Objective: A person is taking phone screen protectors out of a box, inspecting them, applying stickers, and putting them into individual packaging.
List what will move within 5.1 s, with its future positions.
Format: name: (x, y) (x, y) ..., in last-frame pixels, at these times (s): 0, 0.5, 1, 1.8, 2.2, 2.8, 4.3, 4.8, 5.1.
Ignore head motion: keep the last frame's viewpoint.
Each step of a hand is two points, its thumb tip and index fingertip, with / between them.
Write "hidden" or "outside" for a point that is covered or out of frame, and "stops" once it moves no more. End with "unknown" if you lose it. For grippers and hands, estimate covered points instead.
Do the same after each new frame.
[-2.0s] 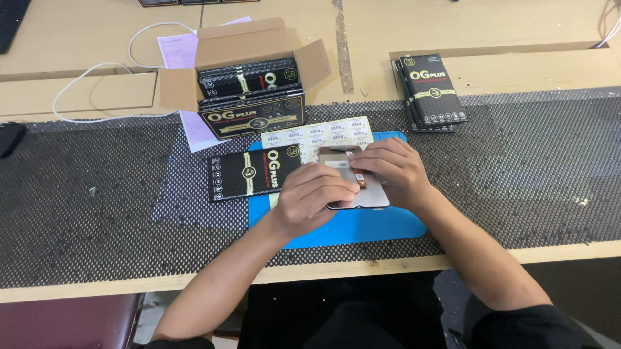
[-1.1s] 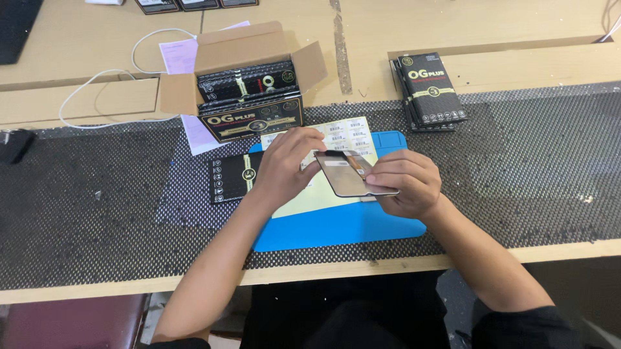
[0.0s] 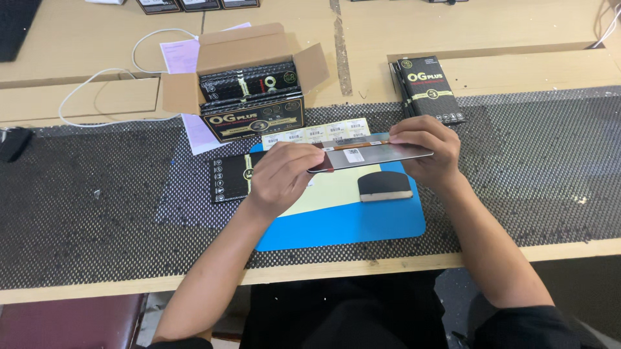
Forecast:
phone screen with silver back and orange ribbon cable: (369, 155) (365, 157) (355, 193) (304, 124) (300, 127) (300, 135) (302, 134) (302, 135) (312, 140)
yellow sheet of barcode stickers: (324, 175) (324, 175) (324, 175) (333, 165) (343, 165) (343, 171) stops
left hand: (323, 161)/(326, 160) (322, 199)/(327, 141) (333, 181)/(352, 178) (302, 133)/(292, 119) (284, 124)/(287, 123) (279, 120)/(290, 119) (269, 119)/(289, 122) (271, 120)/(291, 119) (308, 141)/(308, 128)
right hand: (388, 136)/(390, 143) (388, 134)/(390, 144) (363, 173)/(369, 167) (356, 185)/(352, 164) (333, 188)/(320, 172) (324, 193)/(315, 177) (314, 186)/(315, 173) (325, 186)/(324, 182) (357, 151)/(354, 144)

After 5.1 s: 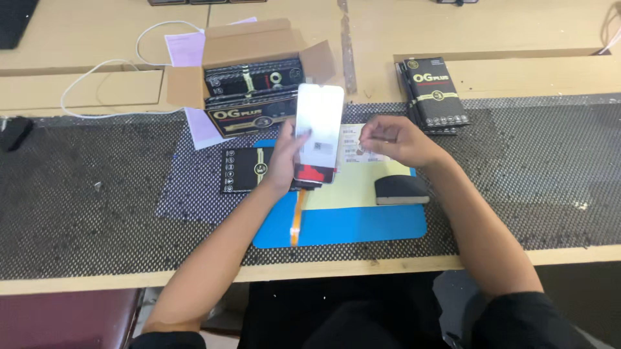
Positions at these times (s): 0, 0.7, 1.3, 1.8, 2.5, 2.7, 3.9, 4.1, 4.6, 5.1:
phone screen with silver back and orange ribbon cable: (317, 134) (345, 136) (340, 133) (355, 122) (409, 83) (403, 87) hidden hidden hidden hidden
black OG Plus sleeve package: (257, 170) (257, 170) (257, 170) (257, 170) (319, 153) (322, 152) (264, 66) (257, 64) (258, 71) hidden
small white barcode sticker: (361, 146) (348, 142) (341, 138) (358, 126) (414, 88) (407, 93) hidden hidden hidden hidden
left hand: (314, 135)/(314, 121) (343, 159)/(337, 134) (345, 160)/(332, 132) (334, 149)/(323, 116) (342, 173)/(323, 133) (353, 168)/(321, 107) (236, 72)/(243, 51) (243, 67)/(252, 40) (304, 103)/(300, 79) (330, 153)/(322, 151)
right hand: (362, 147)/(360, 139) (349, 141)/(357, 119) (347, 132)/(359, 118) (370, 116)/(368, 104) (430, 89)/(474, 66) (420, 95)/(468, 66) (375, 121)/(377, 100) (373, 121)/(374, 109) (359, 128)/(355, 122) (407, 114)/(426, 82)

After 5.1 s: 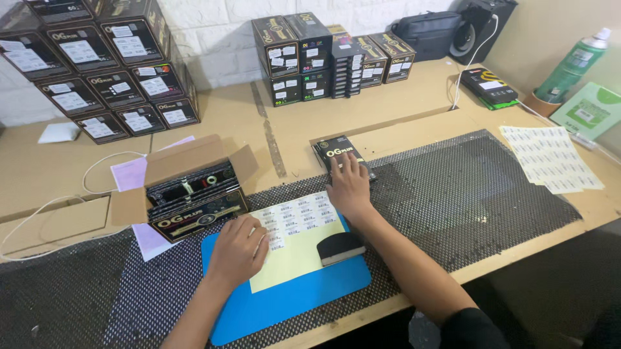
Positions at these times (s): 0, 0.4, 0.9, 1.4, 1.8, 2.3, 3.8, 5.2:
black OG Plus sleeve package: (343, 157) (313, 154) (224, 223) (242, 229) (238, 230) (218, 235) (195, 258) (195, 258)
black phone screen with OG Plus film: hidden hidden hidden hidden hidden (316, 175) (287, 212) (247, 187)
left hand: (269, 235)/(264, 235) (256, 225)/(252, 226) (268, 248)/(213, 204) (266, 243)/(257, 203) (264, 237)/(267, 211) (243, 260)/(239, 216) (294, 254)/(290, 234) (262, 240)/(245, 216)
right hand: (328, 186)/(334, 160) (329, 171)/(323, 157) (262, 265)/(254, 245) (297, 207)/(289, 207) (289, 221)/(288, 218) (345, 149)/(337, 154) (297, 190)/(301, 196) (329, 185)/(330, 186)

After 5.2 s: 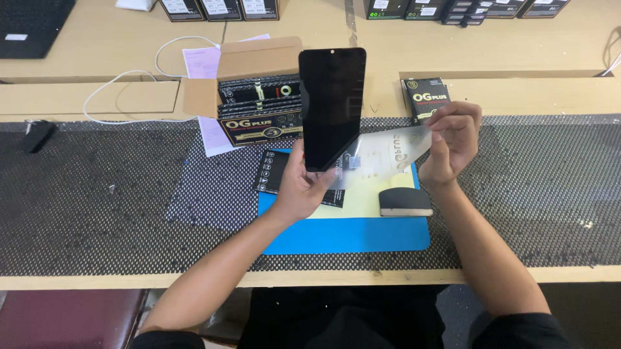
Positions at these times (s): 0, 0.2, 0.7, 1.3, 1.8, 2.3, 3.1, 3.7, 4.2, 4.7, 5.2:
black phone screen with OG Plus film: (332, 109) (333, 110) (335, 112) (327, 109) (319, 104) (312, 95) (357, 155) (348, 175) (337, 176) (344, 168) (345, 152)
left hand: (333, 172)/(321, 142) (331, 177)/(321, 149) (337, 170)/(327, 141) (333, 167)/(323, 138) (332, 160)/(320, 131) (333, 161)/(312, 131) (330, 172)/(341, 159) (298, 157)/(314, 154) (297, 147)/(313, 147) (302, 149)/(321, 148) (307, 148)/(322, 152)
right hand: (435, 132)/(433, 134) (434, 132)/(432, 132) (432, 130)/(430, 130) (429, 131)/(426, 130) (426, 132)/(424, 131) (335, 232)/(335, 241) (417, 126)/(410, 130) (414, 140)/(413, 144) (408, 156)/(404, 156) (407, 134)/(403, 135) (409, 140)/(406, 142)

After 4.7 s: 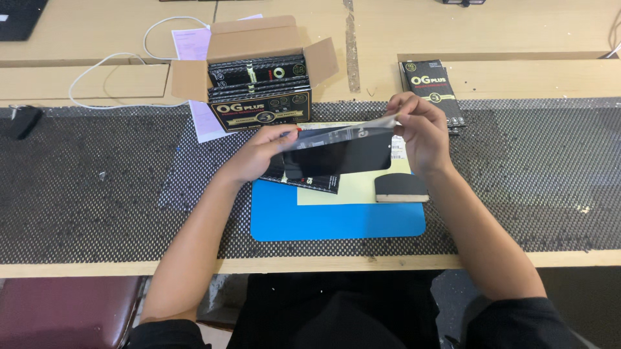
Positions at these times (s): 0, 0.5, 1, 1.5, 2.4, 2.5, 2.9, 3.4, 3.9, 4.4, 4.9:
black OG Plus sleeve package: (296, 178) (296, 178) (296, 178) (296, 178) (296, 178) (296, 178) (296, 178) (290, 169) (237, 187) (222, 177) (222, 177)
black phone screen with OG Plus film: (338, 153) (339, 136) (330, 98) (335, 95) (348, 111) (351, 107) (349, 115) (359, 126) (343, 177) (340, 179) (339, 180)
black squeegee with felt edge: (401, 188) (401, 188) (401, 188) (401, 188) (401, 188) (401, 188) (401, 188) (401, 188) (401, 188) (392, 187) (360, 204)
left hand: (294, 134)/(314, 132) (299, 132)/(314, 137) (310, 150)/(309, 121) (297, 158)/(292, 124) (328, 159)/(324, 133) (333, 157)/(325, 130) (337, 164)/(329, 138) (302, 186)/(304, 156) (278, 168)/(264, 162) (337, 148)/(341, 134) (346, 141)/(346, 132)
right hand: (402, 117)/(398, 119) (404, 123)/(401, 125) (410, 106)/(405, 109) (416, 105)/(414, 109) (417, 92)/(394, 89) (392, 108)/(364, 108) (377, 118)/(365, 106) (383, 120)/(373, 119) (364, 166)/(359, 171) (398, 196)/(397, 166) (379, 215)/(358, 207)

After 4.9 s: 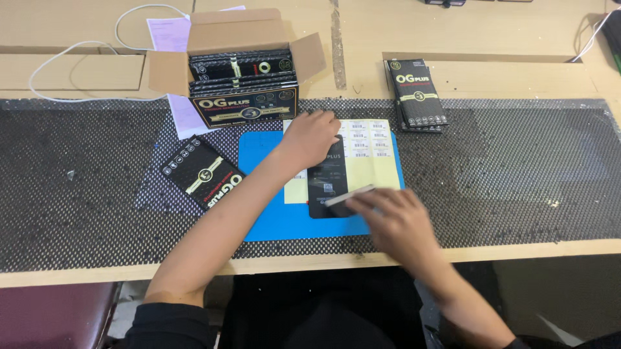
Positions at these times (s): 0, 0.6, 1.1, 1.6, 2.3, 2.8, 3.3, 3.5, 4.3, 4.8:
black phone screen with OG Plus film: (327, 177) (328, 179) (329, 172) (328, 174) (328, 174) (330, 173) (332, 174) (332, 178) (331, 167) (310, 164)
black squeegee with felt edge: (351, 202) (337, 215) (336, 213) (332, 189) (327, 185) (324, 182) (343, 202) (366, 158) (375, 152) (383, 147)
left hand: (334, 138)/(334, 129) (324, 137)/(333, 134) (334, 126)/(347, 108) (336, 123)/(342, 108) (303, 131)/(308, 127) (292, 150)/(304, 144) (309, 152)/(307, 145) (311, 154)/(308, 145) (335, 147)/(315, 132) (314, 141)/(311, 142)
right hand: (370, 213)/(348, 204) (342, 230)/(328, 213) (337, 230)/(326, 210) (341, 200)/(328, 192) (348, 130)/(334, 118) (326, 186)/(328, 175) (337, 203)/(340, 193) (360, 161)/(362, 150) (342, 143)/(344, 129) (339, 156)/(320, 127)

